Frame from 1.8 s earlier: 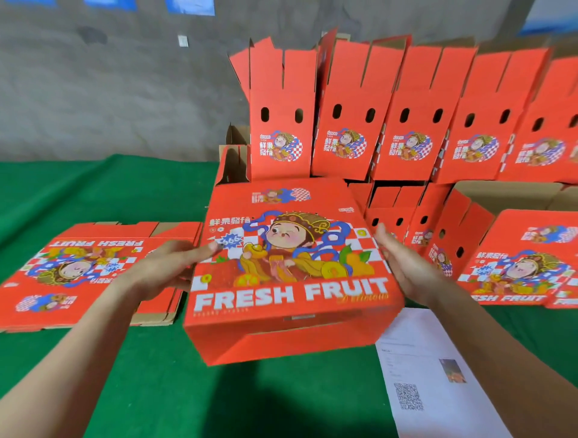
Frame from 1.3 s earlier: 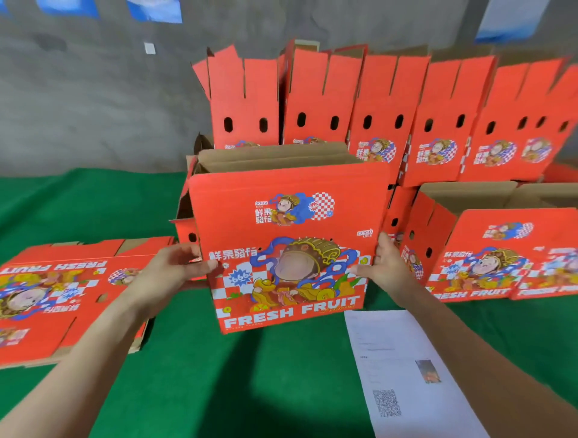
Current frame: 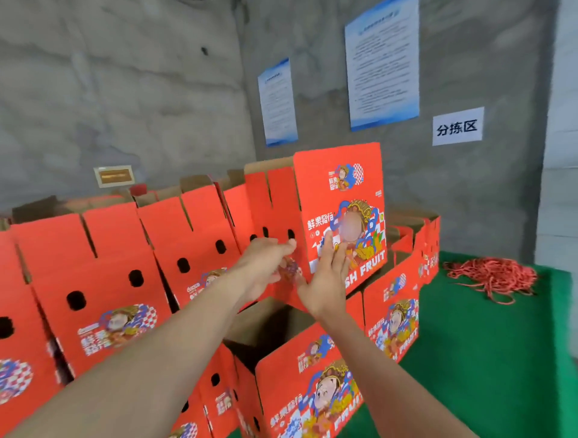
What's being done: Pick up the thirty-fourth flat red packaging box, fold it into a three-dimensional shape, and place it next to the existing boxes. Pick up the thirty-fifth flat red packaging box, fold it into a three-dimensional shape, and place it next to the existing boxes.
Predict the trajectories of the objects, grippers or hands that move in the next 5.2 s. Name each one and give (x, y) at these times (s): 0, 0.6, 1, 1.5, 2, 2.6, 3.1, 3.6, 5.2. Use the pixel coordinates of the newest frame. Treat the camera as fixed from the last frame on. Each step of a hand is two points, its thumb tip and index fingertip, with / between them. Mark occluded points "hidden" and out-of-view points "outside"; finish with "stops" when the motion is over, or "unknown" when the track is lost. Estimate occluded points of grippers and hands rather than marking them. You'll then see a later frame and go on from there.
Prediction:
red fruit packaging box: (323, 221) (297, 235) hidden hidden hidden hidden hidden hidden hidden
left hand: (297, 241)/(293, 244) (235, 331)/(237, 327) (119, 370)/(124, 354) unknown
right hand: (294, 267)/(332, 229) (316, 260)/(351, 225) (182, 288)/(191, 267) unknown

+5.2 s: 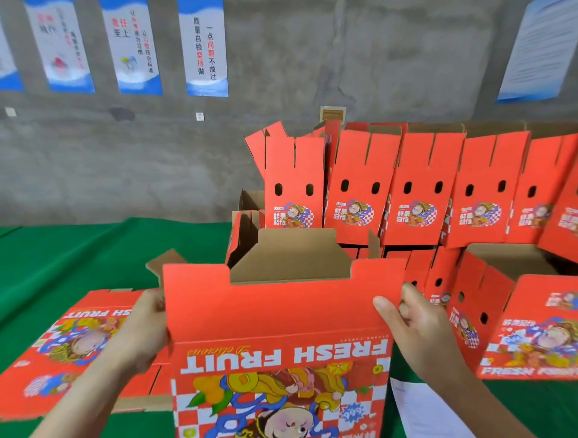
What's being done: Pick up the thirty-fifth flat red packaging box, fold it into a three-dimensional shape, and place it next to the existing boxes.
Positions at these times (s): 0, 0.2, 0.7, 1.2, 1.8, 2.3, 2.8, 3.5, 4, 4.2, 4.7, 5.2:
red fruit packaging box: (282, 343) (290, 350) (290, 356) (287, 364) (286, 360) (290, 369) (289, 373) (288, 373) (288, 373) (290, 373) (299, 348) (322, 334)
left hand: (184, 313)/(196, 306) (190, 322)/(210, 304) (220, 311)/(189, 284) (217, 328)/(227, 258) (242, 299)/(253, 255) (238, 300)/(256, 269) (253, 311)/(247, 292) (256, 319)/(253, 281) (255, 305)/(261, 282) (230, 282)/(225, 270) (201, 331)/(210, 343) (240, 309)/(227, 309)
right hand: (376, 301)/(404, 320) (384, 302)/(402, 331) (363, 307)/(403, 339) (349, 321)/(353, 270) (351, 320)/(348, 255) (351, 306)/(347, 313) (337, 304)/(337, 281) (329, 315)/(337, 285) (330, 301)/(336, 280) (339, 290)/(340, 279) (405, 281)/(367, 305) (414, 332)/(389, 299)

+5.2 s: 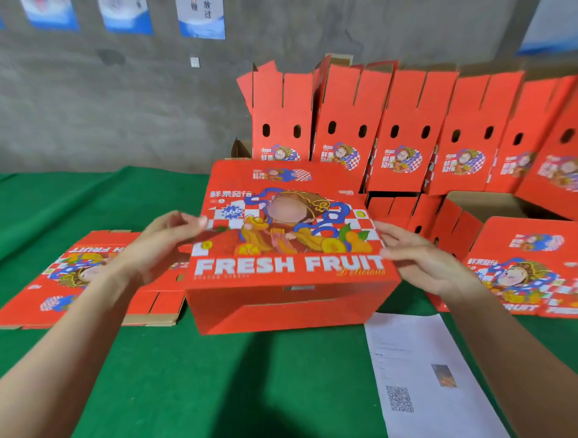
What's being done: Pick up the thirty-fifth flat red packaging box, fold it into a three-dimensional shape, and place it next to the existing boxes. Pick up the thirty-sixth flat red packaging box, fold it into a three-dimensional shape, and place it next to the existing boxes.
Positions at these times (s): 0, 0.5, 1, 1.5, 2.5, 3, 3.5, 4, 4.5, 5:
red fruit packaging box: (289, 246) (357, 186) (504, 145) (567, 135) outside (453, 288) stops
red fruit packaging box: (81, 275) (81, 275) (81, 275) (81, 275) (81, 275) (81, 275) (81, 275) (93, 277) (102, 282) (104, 231)
left hand: (217, 221)/(209, 228) (290, 226)/(285, 182) (417, 191)/(426, 160) (474, 177)/(476, 147) (411, 188)/(415, 177) (312, 191)/(316, 182) (62, 270)/(64, 266) (106, 286)/(110, 290) (82, 288)/(66, 279) (21, 214)/(28, 227)
right hand: (376, 252)/(360, 228) (427, 223)/(420, 212) (563, 154)/(573, 143) (478, 162)/(562, 127) (527, 146)/outside (385, 146)/(393, 123) (164, 240)/(163, 233) (183, 279)/(188, 268) (182, 253)/(184, 261) (202, 216)/(193, 213)

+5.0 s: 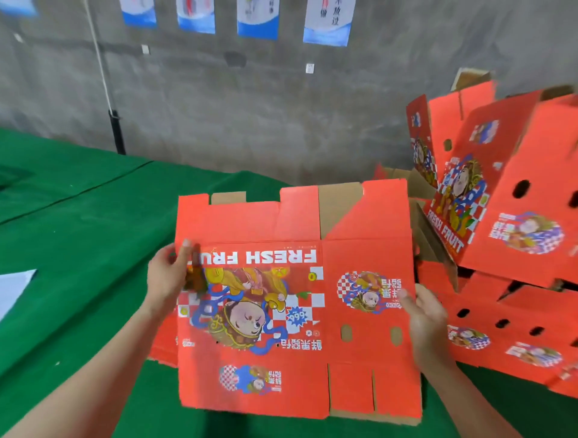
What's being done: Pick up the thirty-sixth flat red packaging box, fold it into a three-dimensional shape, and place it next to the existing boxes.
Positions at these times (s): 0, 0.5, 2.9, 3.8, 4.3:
red fruit packaging box: (296, 303) (382, 342) (505, 413) (485, 427) (465, 413)
left hand: (190, 240)/(191, 253) (301, 259)/(308, 252) (405, 354)/(454, 360) (436, 383)/(461, 298) (479, 355)/(459, 338)
right hand: (398, 291)/(393, 289) (567, 309)/outside outside outside outside

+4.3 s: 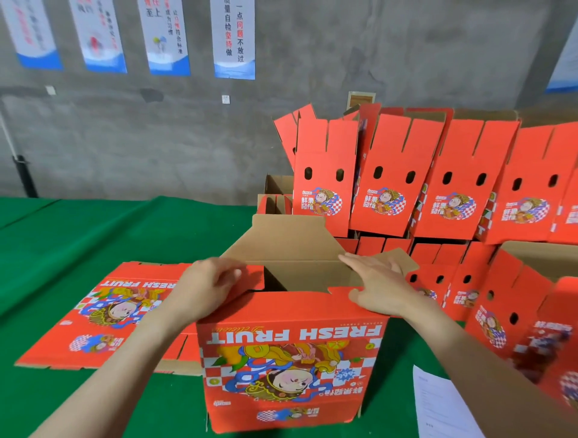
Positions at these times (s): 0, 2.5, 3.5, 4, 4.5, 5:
red fruit packaging box: (291, 332) (289, 334) (188, 268) (192, 224) (222, 220) (232, 204)
left hand: (242, 272)/(242, 268) (199, 282)/(218, 298) (116, 261)/(129, 247) (175, 228)/(178, 216) (195, 247)/(204, 235) (188, 265)/(190, 256)
right hand: (350, 290)/(338, 251) (365, 293)/(357, 325) (242, 309)/(243, 293) (179, 240)/(185, 234) (206, 262)/(198, 237) (222, 253)/(224, 236)

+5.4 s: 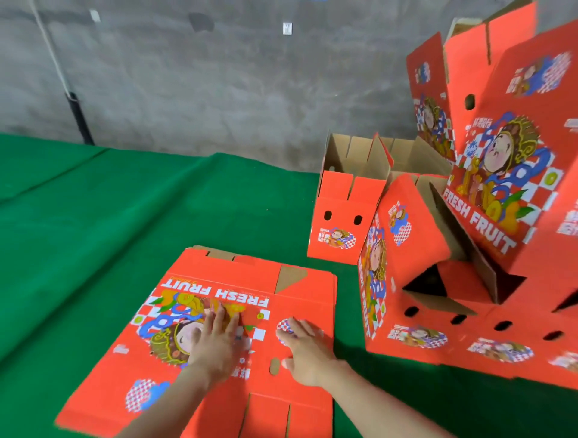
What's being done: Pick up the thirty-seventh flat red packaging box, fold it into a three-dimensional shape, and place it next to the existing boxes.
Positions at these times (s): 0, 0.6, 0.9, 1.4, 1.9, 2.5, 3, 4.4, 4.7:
red fruit packaging box: (217, 343) outside outside hidden hidden hidden hidden hidden hidden
left hand: (244, 336)/(235, 309) (149, 356)/(124, 360) (143, 328)/(122, 356) (239, 320)/(245, 311) (432, 421)/(458, 393) (515, 386)/outside (460, 424)/outside outside outside
right hand: (285, 360)/(277, 327) (326, 370)/(336, 362) (372, 360)/(372, 371) outside outside unknown

